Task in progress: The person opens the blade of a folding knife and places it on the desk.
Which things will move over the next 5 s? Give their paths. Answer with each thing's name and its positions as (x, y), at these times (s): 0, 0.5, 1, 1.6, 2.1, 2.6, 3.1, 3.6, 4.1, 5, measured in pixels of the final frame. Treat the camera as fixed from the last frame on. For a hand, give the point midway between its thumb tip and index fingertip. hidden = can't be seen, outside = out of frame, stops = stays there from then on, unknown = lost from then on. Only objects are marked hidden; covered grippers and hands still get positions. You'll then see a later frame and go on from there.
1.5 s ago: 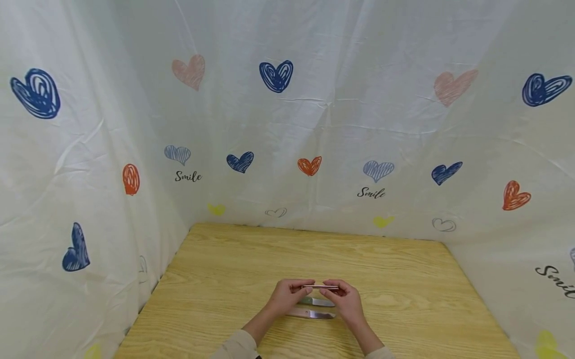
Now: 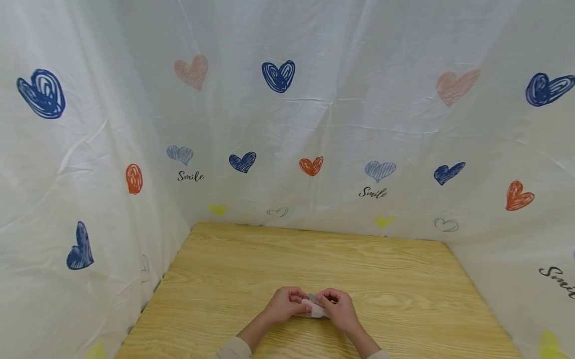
pink folding knife: (315, 308) (317, 313) (322, 322) (323, 322) (317, 311) (313, 298) (308, 302) (308, 288) (308, 288) (305, 323)
left hand: (309, 308) (309, 312) (311, 315) (311, 313) (300, 302) (290, 291) (284, 292) (280, 286) (279, 285) (275, 314)
right hand: (314, 302) (309, 305) (308, 307) (312, 303) (326, 288) (335, 281) (331, 289) (332, 287) (333, 289) (334, 321)

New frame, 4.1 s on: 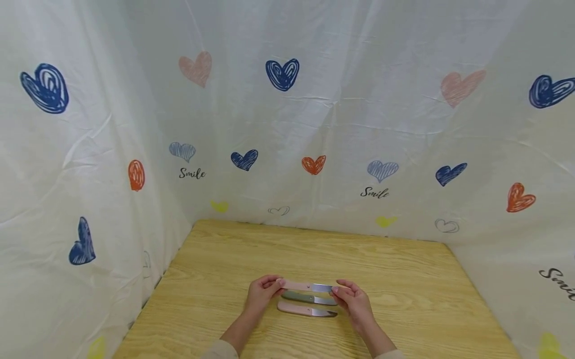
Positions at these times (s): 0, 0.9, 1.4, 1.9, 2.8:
pink folding knife: (308, 286) (305, 322) stops
left hand: (280, 283) (276, 312) stops
right hand: (333, 288) (334, 320) (338, 318) stops

